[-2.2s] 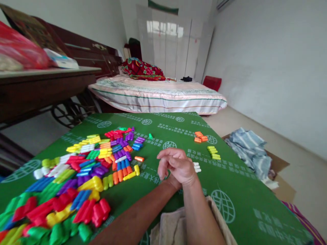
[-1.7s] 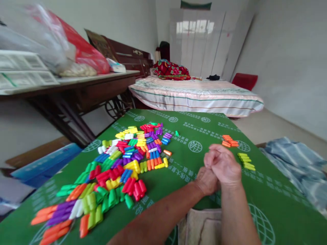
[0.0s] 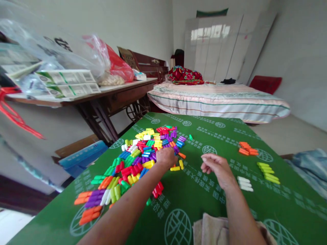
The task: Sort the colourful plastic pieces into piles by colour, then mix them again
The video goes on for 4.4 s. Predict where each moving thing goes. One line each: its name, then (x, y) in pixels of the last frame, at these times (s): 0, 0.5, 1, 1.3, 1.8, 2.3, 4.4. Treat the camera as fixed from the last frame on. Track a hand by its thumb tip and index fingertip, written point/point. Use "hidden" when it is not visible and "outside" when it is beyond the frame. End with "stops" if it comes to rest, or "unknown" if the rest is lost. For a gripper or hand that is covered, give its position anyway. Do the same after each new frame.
bunch of blue plastic pieces: hidden hidden (189, 144) (216, 152) (232, 158) (228, 157) (228, 157)
pair of orange plastic pieces: (175, 161) (175, 161) (184, 163) (186, 160) (189, 157) (192, 153) hidden
left hand: (175, 158)/(173, 155) (181, 150)/(177, 149) (191, 148)/(189, 146) (215, 156)/(215, 153) (231, 163)/(229, 158) (201, 141)/(198, 140) (216, 137)/(214, 136)
right hand: (202, 158)/(201, 158) (183, 166)/(184, 160) (185, 168)/(182, 166) (184, 168)/(183, 164) (182, 168)/(184, 157) (189, 155)/(188, 155) (194, 153)/(194, 152)

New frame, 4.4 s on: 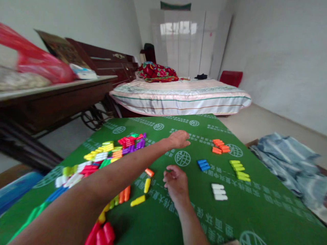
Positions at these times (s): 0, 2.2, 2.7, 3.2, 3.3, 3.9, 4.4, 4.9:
pair of orange plastic pieces: (125, 195) (208, 143) stops
single orange plastic piece: (149, 172) (149, 172) (149, 172) (149, 172) (149, 172) (161, 163) (210, 144) (209, 149)
left hand: (188, 144)/(186, 143) (208, 143)/(206, 141) (203, 143)/(202, 142) (148, 165)/(149, 167) (148, 168)/(149, 170) (158, 164)/(160, 165) (205, 150)/(207, 149) (199, 146)/(200, 148)
right hand: (163, 172)/(164, 169) (164, 174)/(160, 177) (163, 175)/(160, 174) stops

